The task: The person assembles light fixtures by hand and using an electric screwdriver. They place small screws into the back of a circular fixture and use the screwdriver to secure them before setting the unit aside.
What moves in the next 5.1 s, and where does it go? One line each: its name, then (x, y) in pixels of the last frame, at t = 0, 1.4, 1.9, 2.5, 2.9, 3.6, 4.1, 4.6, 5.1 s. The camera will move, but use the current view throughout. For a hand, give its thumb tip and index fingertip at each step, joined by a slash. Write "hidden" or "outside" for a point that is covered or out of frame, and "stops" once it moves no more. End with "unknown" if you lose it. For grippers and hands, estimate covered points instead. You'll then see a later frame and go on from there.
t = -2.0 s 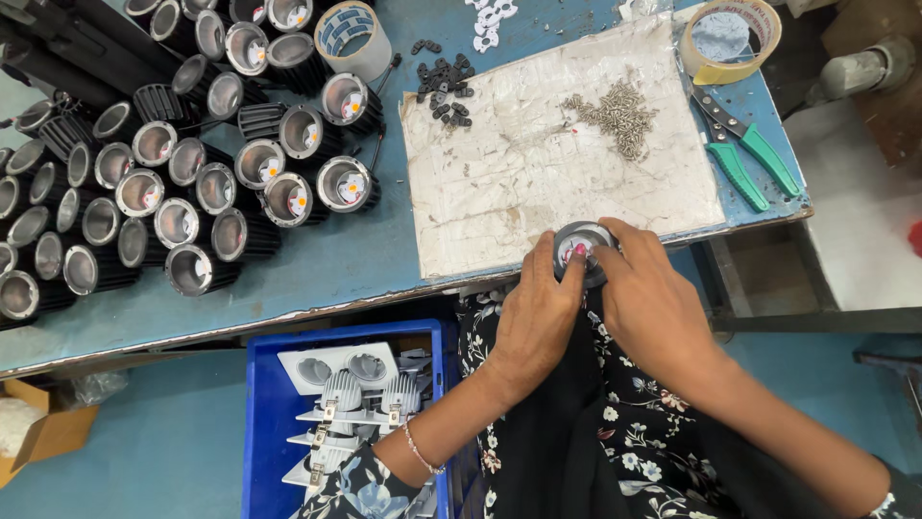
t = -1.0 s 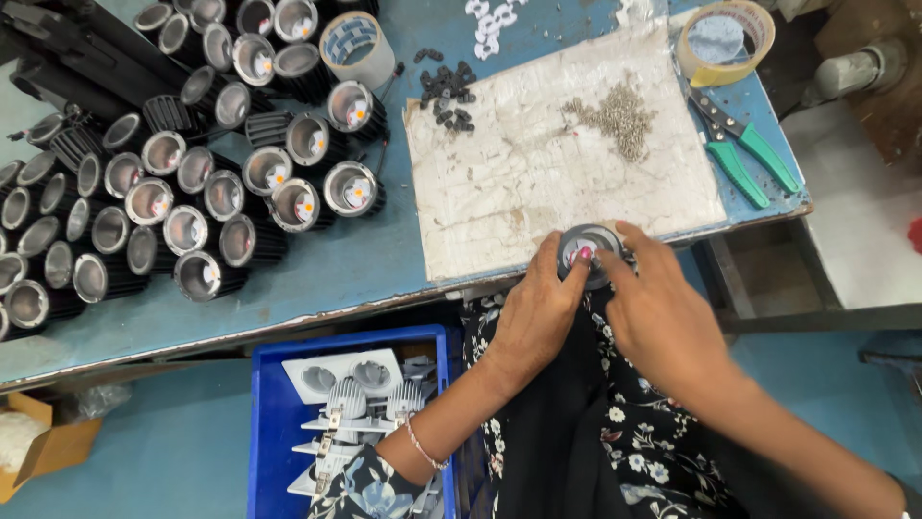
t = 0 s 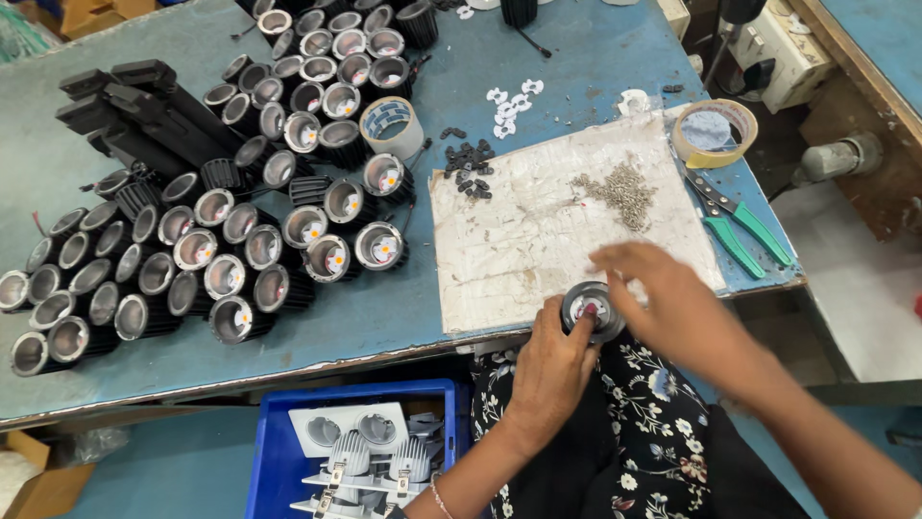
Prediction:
green electric screwdriver: (740, 12) (740, 12) (740, 12) (740, 12) (740, 12) (740, 12) (740, 12) (693, 126) (607, 252)
right hand: (613, 285)/(597, 265) (499, 196)/(506, 191) (695, 105)/(696, 110) (667, 86)/(673, 89) (669, 90)/(689, 81) (680, 93)/(707, 81) (699, 74)/(725, 7) (782, 13)/(714, 55) (740, 222)/(665, 186)

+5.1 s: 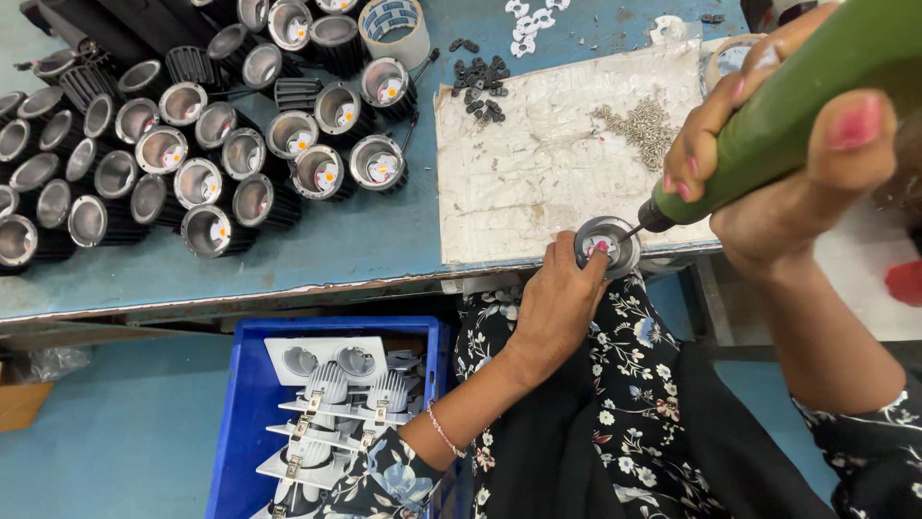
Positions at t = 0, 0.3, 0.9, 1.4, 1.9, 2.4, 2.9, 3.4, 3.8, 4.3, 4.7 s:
black round light fixture: (606, 248) (607, 247) (606, 247) (603, 243) (595, 193) stops
green electric screwdriver: (785, 115) (744, 116) (754, 126) (860, 90) (889, 162) (855, 213) (877, 202) outside outside hidden hidden
left hand: (604, 283)/(599, 247) (604, 280)/(600, 245) (605, 283)/(599, 251) (610, 282)/(599, 246) (611, 231)/(592, 193) (475, 158)/(471, 145) (470, 153)/(467, 158) (523, 195)/(526, 194) (629, 311)/(631, 311) (654, 323)/(639, 316) (663, 326)/(641, 317)
right hand: (867, 135)/(739, 109) (829, 128)/(730, 104) (793, 132)/(718, 113) outside/(828, 49) outside (913, 157)/(887, 192) outside/(875, 176) outside/(908, 154) outside/(866, 137) outside/(856, 158) outside/(846, 176)

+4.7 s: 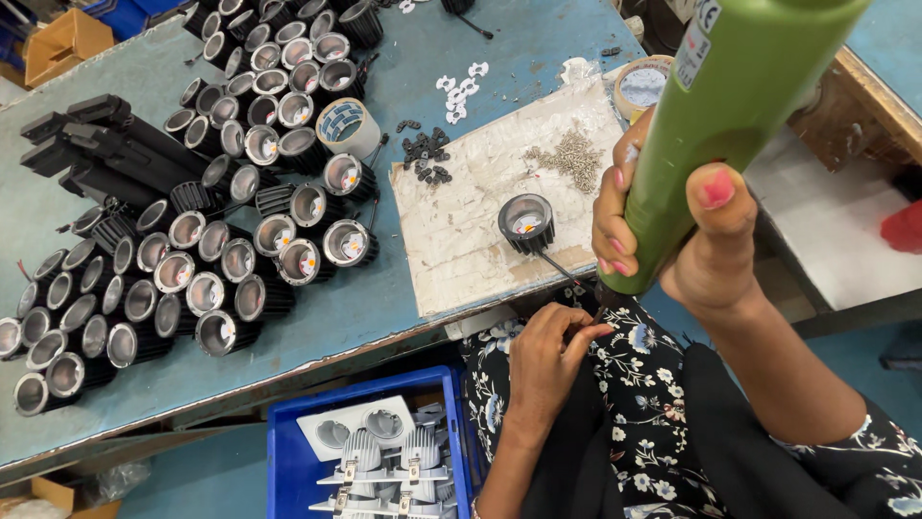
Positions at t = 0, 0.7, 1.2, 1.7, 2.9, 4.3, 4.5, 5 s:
black round light fixture: (526, 223) (526, 223) (515, 225) (504, 249) (524, 262) stops
green electric screwdriver: (706, 130) (736, 144) (756, 159) (730, 164) (581, 128) (542, 140) stops
left hand: (606, 328)/(586, 324) (571, 309)/(533, 232) (518, 260)/(534, 197) (544, 242)/(474, 229) (538, 293)/(522, 258) (535, 287)/(503, 246) stops
right hand: (730, 181)/(634, 181) (826, 146)/(678, 162) (850, 164)/(707, 156) (816, 160)/(704, 174) (637, 114)/(573, 123) (560, 114)/(539, 119) (562, 112)/(544, 124) (556, 118)/(539, 124)

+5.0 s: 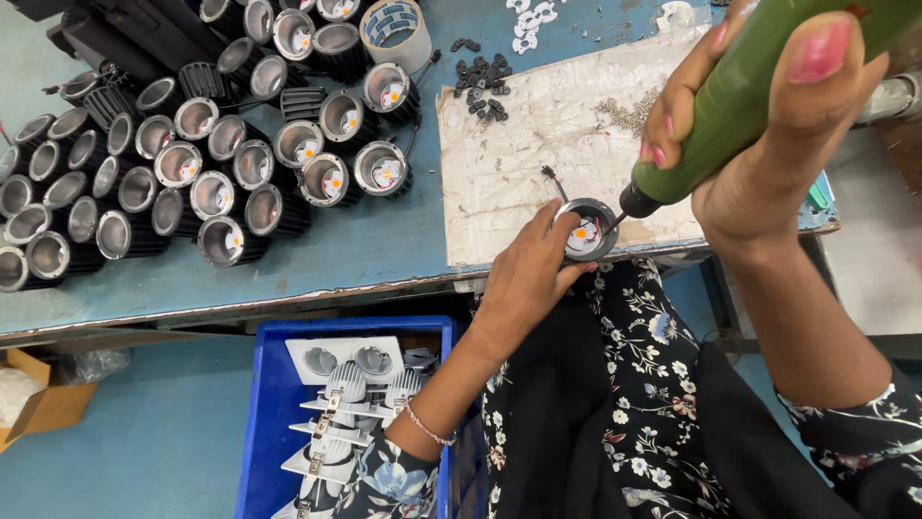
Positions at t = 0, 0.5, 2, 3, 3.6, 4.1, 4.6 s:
green electric screwdriver: (735, 101) (734, 101) (732, 103) (717, 93) (733, 86) (699, 66) (684, 69)
left hand: (593, 268)/(574, 215) (592, 267)/(575, 214) (601, 274)/(587, 239) (595, 271)/(585, 238) (596, 273)/(583, 236) (612, 266)/(576, 201) (609, 266)/(574, 202)
right hand: (799, 71)/(718, 75) (817, 78)/(723, 78) (743, 112)/(704, 90) (708, 130)/(680, 91) (812, 61)/(704, 68) (710, 83)/(650, 81) (681, 92)/(630, 84)

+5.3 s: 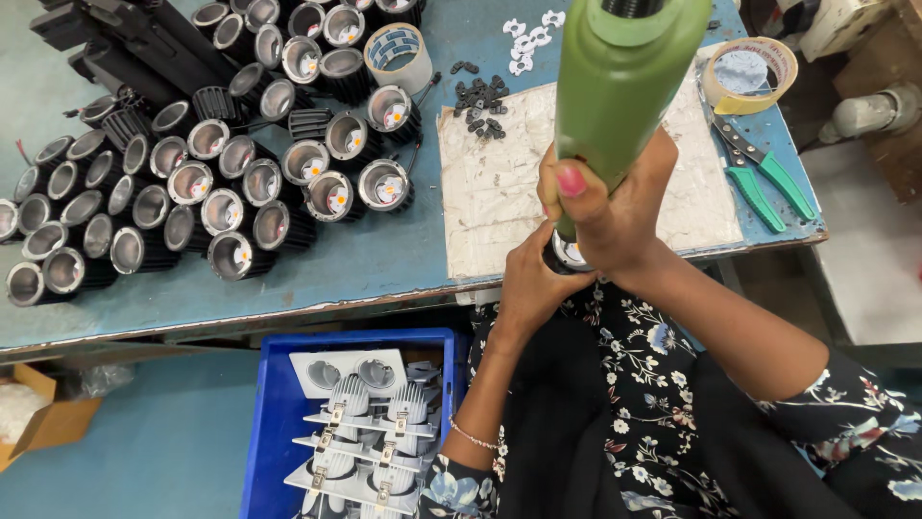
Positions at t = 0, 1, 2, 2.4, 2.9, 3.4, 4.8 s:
black round light fixture: (568, 252) (579, 250) (621, 273) (613, 286) (606, 291) (597, 293) (582, 228)
green electric screwdriver: (612, 94) (642, 81) hidden hidden hidden (712, 31) (712, 31)
left hand: (600, 273)/(564, 221) (603, 276)/(568, 215) (630, 310)/(611, 226) (607, 280)/(597, 237) (597, 289)/(601, 256) (584, 288)/(586, 252) (619, 246)/(562, 193)
right hand: (560, 165)/(555, 172) (638, 103)/(596, 135) (638, 267)/(629, 227) (623, 279)/(615, 241) (620, 285)/(610, 251) (611, 289)/(602, 251) (598, 264)/(588, 193)

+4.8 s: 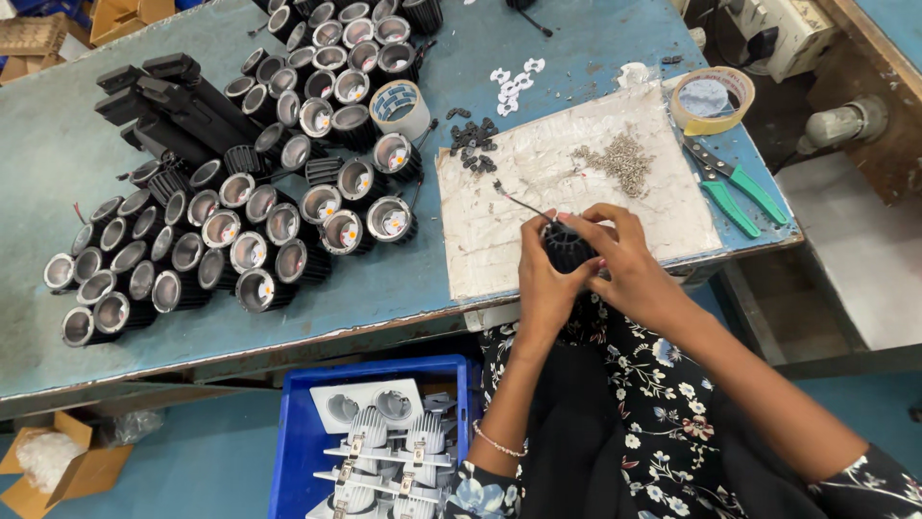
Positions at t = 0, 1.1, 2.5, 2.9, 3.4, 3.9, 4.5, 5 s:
black round light fixture: (568, 247) (561, 247) (599, 290) (600, 282) (559, 243) stops
left hand: (604, 262)/(548, 216) (581, 270)/(535, 217) (550, 256)/(603, 275) (564, 264)/(595, 269) (581, 263)/(550, 218) stops
right hand: (585, 279)/(566, 214) (566, 220)/(578, 224) (587, 250)/(583, 271) (577, 239)/(580, 256) (571, 240)/(570, 224) (582, 234)/(574, 217) (583, 235)/(580, 222) (576, 234)/(581, 226)

